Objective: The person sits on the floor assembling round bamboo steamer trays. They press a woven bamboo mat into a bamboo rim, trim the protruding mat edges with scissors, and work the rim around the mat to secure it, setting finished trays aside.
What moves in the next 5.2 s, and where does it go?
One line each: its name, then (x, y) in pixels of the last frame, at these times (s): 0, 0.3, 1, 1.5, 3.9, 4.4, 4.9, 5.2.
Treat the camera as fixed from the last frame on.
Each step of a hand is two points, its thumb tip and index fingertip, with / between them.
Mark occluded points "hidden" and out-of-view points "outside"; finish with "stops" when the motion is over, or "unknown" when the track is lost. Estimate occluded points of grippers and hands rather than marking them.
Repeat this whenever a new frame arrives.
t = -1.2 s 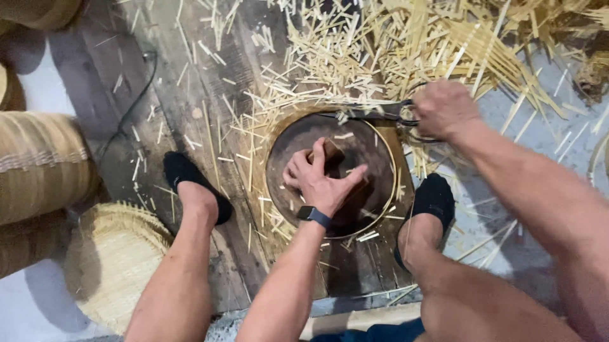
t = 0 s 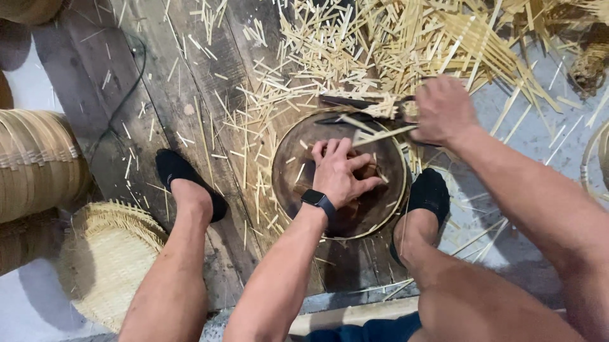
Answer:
black scissors: (388, 112) (396, 103) (465, 48) (504, 26) stops
dark round wooden mold: (339, 174) (334, 174) (337, 170) (342, 167) (342, 106) (343, 117) (331, 94) (341, 104)
round woven bamboo tray: (339, 176) (334, 176) (337, 172) (342, 169) (344, 105) (327, 95) (308, 83) (322, 78)
left hand: (377, 181)/(368, 159) (375, 194)/(367, 173) (358, 138)/(350, 124) (361, 109)/(346, 106) unknown
right hand: (412, 120)/(434, 105) (430, 123)/(449, 111) (480, 93)/(508, 71) (394, 143)/(400, 143) (417, 106)/(417, 110) (379, 116)/(396, 78) (311, 84)/(347, 42) (326, 123)/(328, 80)

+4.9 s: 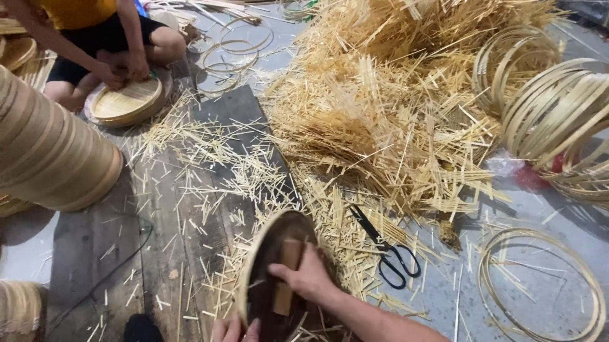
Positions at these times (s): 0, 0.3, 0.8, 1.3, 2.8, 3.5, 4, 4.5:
dark round wooden mold: (281, 276) (291, 274) (297, 279) hidden (308, 293) (277, 284) stops
round woven bamboo tray: (262, 271) (276, 265) (283, 269) (218, 264) (185, 130) (185, 130) (185, 130) hidden
left hand: (254, 322)/(236, 312) (254, 284)/(248, 269) (255, 289)/(251, 272) (144, 292)/(169, 294) (163, 328)/(161, 298) outside outside outside
right hand: (270, 266)/(291, 244) (279, 291)/(281, 264) (302, 306)/(296, 271) unknown

